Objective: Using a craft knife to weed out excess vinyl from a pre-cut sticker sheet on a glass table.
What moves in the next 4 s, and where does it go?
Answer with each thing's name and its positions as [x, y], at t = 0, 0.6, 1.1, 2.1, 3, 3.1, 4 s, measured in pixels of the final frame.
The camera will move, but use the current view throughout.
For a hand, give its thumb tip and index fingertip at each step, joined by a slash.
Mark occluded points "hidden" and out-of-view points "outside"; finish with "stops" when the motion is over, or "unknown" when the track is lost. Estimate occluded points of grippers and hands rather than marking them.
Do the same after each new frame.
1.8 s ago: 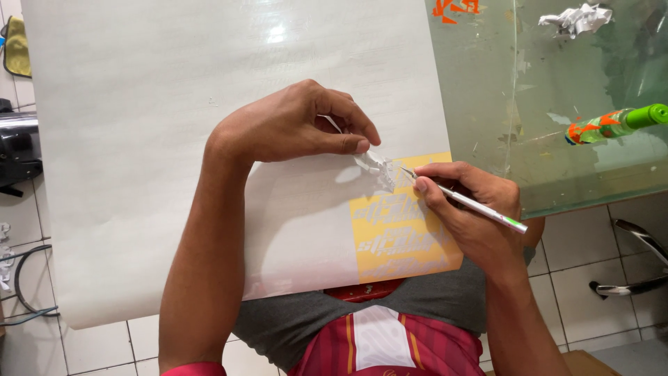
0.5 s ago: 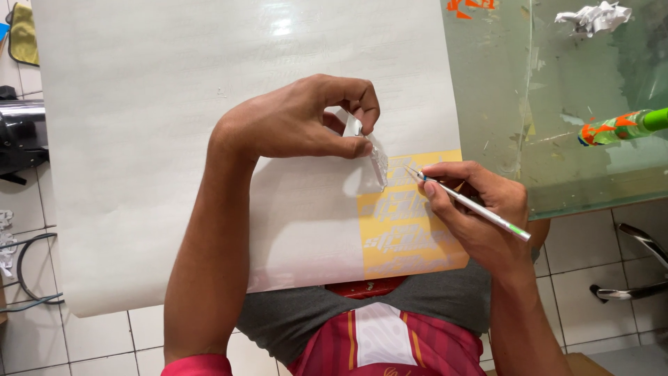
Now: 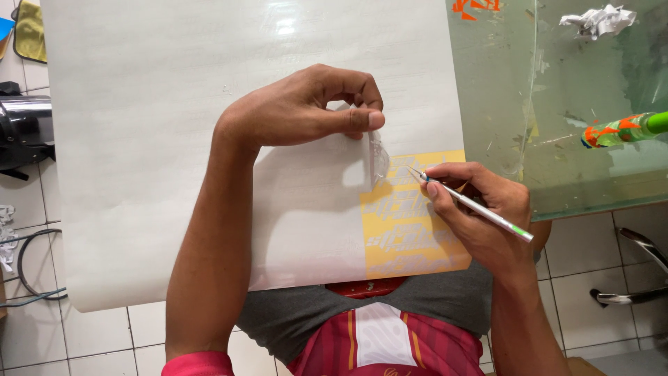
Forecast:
silver craft knife: [474, 207] [474, 208] [463, 214] [452, 203] [451, 213] [447, 213] [438, 206]
crumpled white vinyl scrap: [374, 149] [366, 149] [354, 149] [351, 150] [351, 143] [351, 140] [336, 139]
left hand: [380, 120]/[370, 129] [380, 129]/[366, 122] [349, 166]/[357, 131] [342, 157]/[362, 135] [332, 141]/[372, 122] [334, 140]/[374, 119] [317, 142]/[358, 113]
right hand: [429, 184]/[432, 174] [429, 187]/[433, 177] [424, 192]/[431, 185] [410, 192]/[416, 177] [409, 199]/[409, 193] [406, 198]/[405, 193] [400, 197]/[400, 184]

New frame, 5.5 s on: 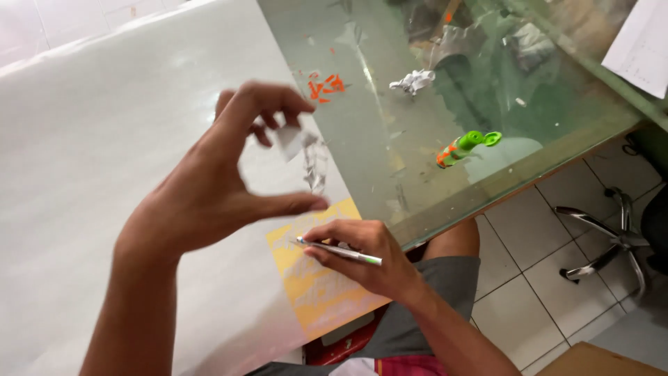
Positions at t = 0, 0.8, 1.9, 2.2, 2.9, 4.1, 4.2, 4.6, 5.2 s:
silver craft knife: [337, 251] [365, 250] [382, 239] [380, 240] [381, 239] [386, 240] [388, 239] [410, 218] [490, 62]
crumpled white vinyl scrap: [306, 155] [433, 74] [433, 76] [440, 73] [434, 61] [420, 71] [420, 70] [427, 74] [433, 60]
left hand: [318, 205]/[307, 116] [444, 81]/[433, 73] [443, 72]/[455, 79] [426, 72]/[447, 85] [452, 72]/[449, 70] [443, 71]/[423, 84] [442, 78]/[428, 82] [453, 78]/[445, 72] [475, 76]/[439, 50]
right hand: [311, 254]/[309, 241] [340, 245]/[340, 246] [352, 231]/[350, 226] [351, 232]/[350, 227] [353, 231]/[352, 226] [354, 231]/[351, 225] [354, 229]/[351, 225] [385, 210]/[371, 223] [456, 82]/[452, 65]

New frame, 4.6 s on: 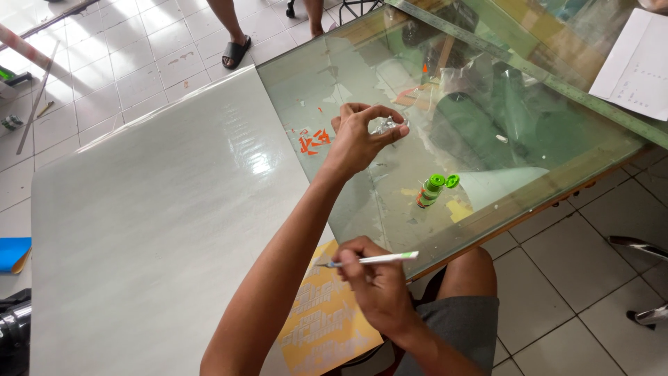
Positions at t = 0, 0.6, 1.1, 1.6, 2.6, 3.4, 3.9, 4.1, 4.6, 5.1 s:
silver craft knife: [371, 260] [431, 115] [441, 128] [415, 127] [422, 136] [432, 129] [456, 118] [466, 114] [492, 101] [378, 231]
left hand: [408, 129]/[403, 123] [417, 129]/[393, 106] [424, 130]/[398, 108] [388, 102]/[397, 105] [406, 139]/[391, 96] [301, 121]/[303, 118] [301, 200]/[288, 176] [313, 208]/[295, 187] [322, 209]/[311, 196] [314, 229]/[311, 219]
right hand: [345, 254]/[336, 266] [403, 134]/[400, 119] [405, 135]/[406, 129] [405, 121]/[411, 115] [401, 128]/[399, 119] [414, 125]/[423, 118] unknown

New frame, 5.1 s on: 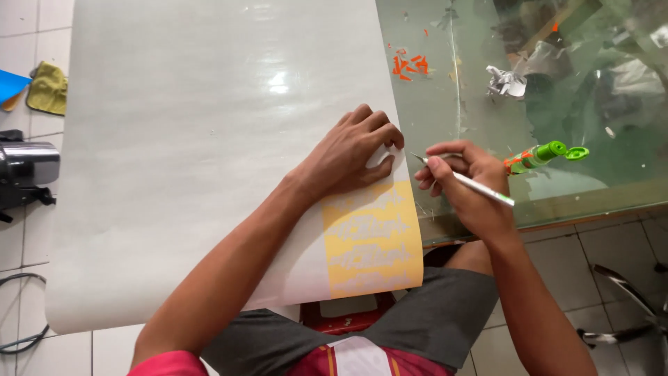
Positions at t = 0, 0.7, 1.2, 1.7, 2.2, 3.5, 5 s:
silver craft knife: [468, 182] [466, 163] [463, 164] [473, 171] [455, 200] [438, 196] [430, 201]
peeled white vinyl strip: hidden hidden hidden [399, 162] [390, 171] [365, 171] [363, 170]
left hand: [393, 160]/[395, 147] [390, 161]/[391, 145] [394, 160]/[394, 146] [394, 163]/[393, 157] [380, 169]/[383, 165] [359, 173]/[354, 161] [360, 175]/[355, 161]
right hand: [432, 157]/[427, 158] [425, 153]/[424, 156] [423, 154]/[422, 157] [428, 156]/[426, 160] [422, 170]/[417, 166] [404, 167]/[400, 173] [391, 178]/[390, 182]

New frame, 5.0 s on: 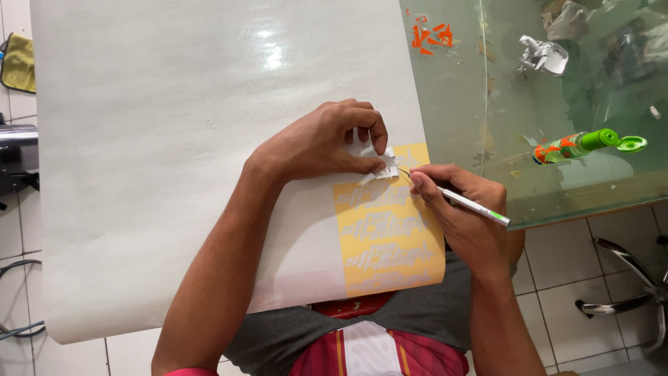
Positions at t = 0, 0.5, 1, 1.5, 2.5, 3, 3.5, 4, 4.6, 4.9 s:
silver craft knife: [459, 198] [460, 198] [459, 199] [458, 200] [464, 203] [462, 203] [459, 203] [449, 208] [443, 205] [441, 203]
peeled white vinyl strip: [384, 165] [383, 164] [383, 163] [384, 163] [377, 165] [376, 163] [369, 146] [374, 152] [369, 151] [366, 149]
left hand: [380, 170]/[375, 155] [377, 169]/[375, 154] [376, 169]/[376, 154] [375, 169]/[377, 154] [366, 161]/[373, 144] [385, 145]/[379, 152] [375, 159]/[376, 141] [368, 157]/[373, 138] [359, 150]/[372, 132] [353, 142]/[370, 131]

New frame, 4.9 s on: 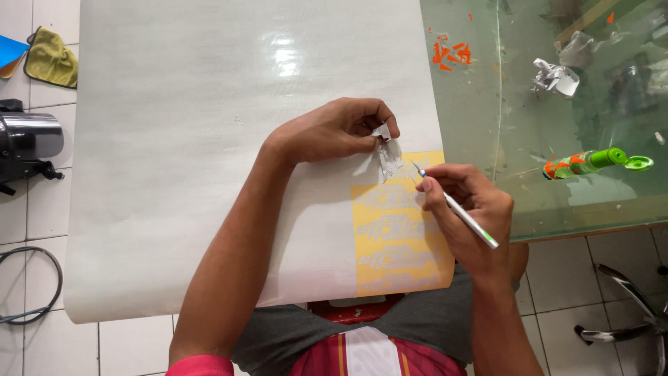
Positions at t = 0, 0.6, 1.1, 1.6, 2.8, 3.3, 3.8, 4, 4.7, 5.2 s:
silver craft knife: [458, 208] [446, 206] [444, 207] [441, 204] [434, 206] [434, 205] [430, 206] [430, 205] [437, 205] [436, 214]
peeled white vinyl strip: [388, 154] [383, 157] [376, 166] [373, 159] [361, 154] [358, 158] [358, 156] [358, 152] [350, 148] [355, 145]
left hand: [377, 146]/[392, 136] [370, 151]/[385, 140] [365, 172]/[370, 146] [363, 163]/[366, 137] [351, 137]/[359, 133] [344, 144]/[355, 138] [357, 147]/[355, 135] [364, 150]/[359, 133] [365, 181]/[354, 149] [359, 163]/[357, 135]
right hand: [427, 179]/[428, 176] [419, 184]/[421, 179] [416, 185]/[419, 178] [414, 183]/[415, 174] [404, 191]/[404, 183] [408, 192]/[406, 184] [405, 194]/[404, 182] [407, 194]/[404, 181] [410, 188]/[407, 181] [408, 197]/[404, 192]

